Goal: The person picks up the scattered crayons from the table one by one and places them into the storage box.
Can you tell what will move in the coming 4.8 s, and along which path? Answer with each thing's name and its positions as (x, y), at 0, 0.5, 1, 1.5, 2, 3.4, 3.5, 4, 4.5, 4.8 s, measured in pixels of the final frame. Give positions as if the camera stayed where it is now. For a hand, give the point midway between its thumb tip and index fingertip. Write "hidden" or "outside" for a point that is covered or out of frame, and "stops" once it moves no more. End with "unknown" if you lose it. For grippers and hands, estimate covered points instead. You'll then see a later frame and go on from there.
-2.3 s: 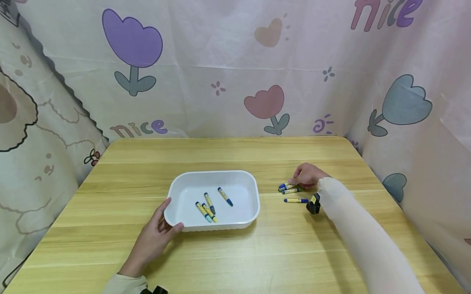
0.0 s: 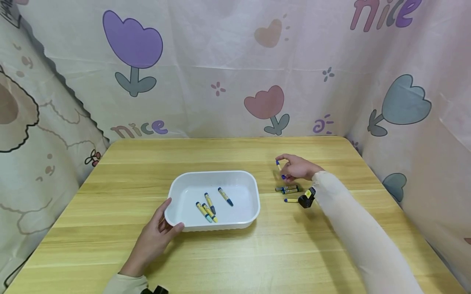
blue crayon with yellow wrapper: (280, 169) (273, 167) (267, 166) (259, 168) (252, 173) (227, 181) (225, 182) (218, 187) (221, 196) (221, 196)
right hand: (275, 167) (267, 164) (259, 163) (251, 166) (243, 170) (216, 180) (214, 182) (206, 186) (210, 186) (215, 182)

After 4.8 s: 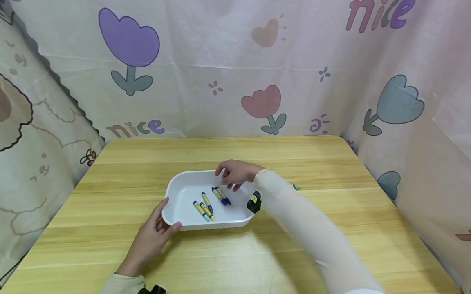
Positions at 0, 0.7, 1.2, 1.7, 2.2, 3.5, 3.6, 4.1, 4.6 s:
gray crayon with yellow wrapper: (282, 187) (282, 187) (282, 187) (282, 187) (282, 187) (279, 177) (278, 175) (273, 173) (265, 171)
right hand: (213, 181) (239, 172) (259, 173) (277, 179) (282, 186) (275, 173) (275, 173) (268, 168) (261, 166)

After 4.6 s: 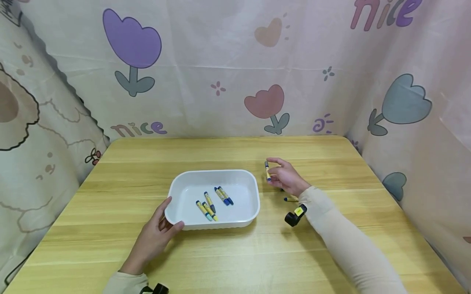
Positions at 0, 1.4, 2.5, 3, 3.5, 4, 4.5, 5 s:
gray crayon with yellow wrapper: (267, 171) (224, 178) (217, 189) (216, 197) stops
right hand: (264, 166) (215, 173) (206, 188) (208, 183) (215, 174) (239, 165) (266, 169) (280, 176)

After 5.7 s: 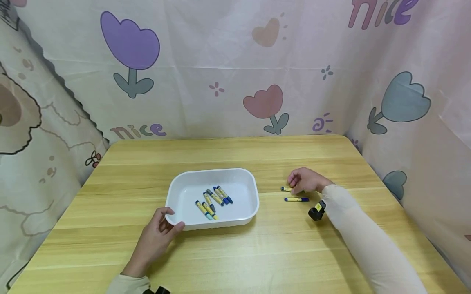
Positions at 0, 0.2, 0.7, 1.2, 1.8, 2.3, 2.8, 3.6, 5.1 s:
green crayon with yellow wrapper: (291, 189) (291, 188) (292, 184) (289, 182) (284, 177) (276, 174) (270, 171) (253, 171) (231, 177)
right hand: (287, 191) (287, 188) (285, 181) (283, 179) (277, 173) (271, 168) (265, 165) (246, 168) (224, 171)

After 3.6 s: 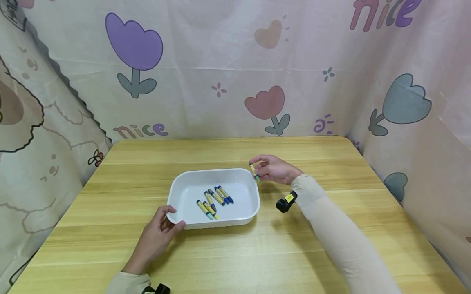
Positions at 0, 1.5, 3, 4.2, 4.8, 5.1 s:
green crayon with yellow wrapper: (254, 171) (233, 177) (232, 193) stops
indigo crayon with yellow wrapper: hidden hidden hidden (291, 195) (282, 190) (278, 187)
right hand: (248, 168) (226, 171) (264, 178) (281, 193) (273, 186) (268, 182)

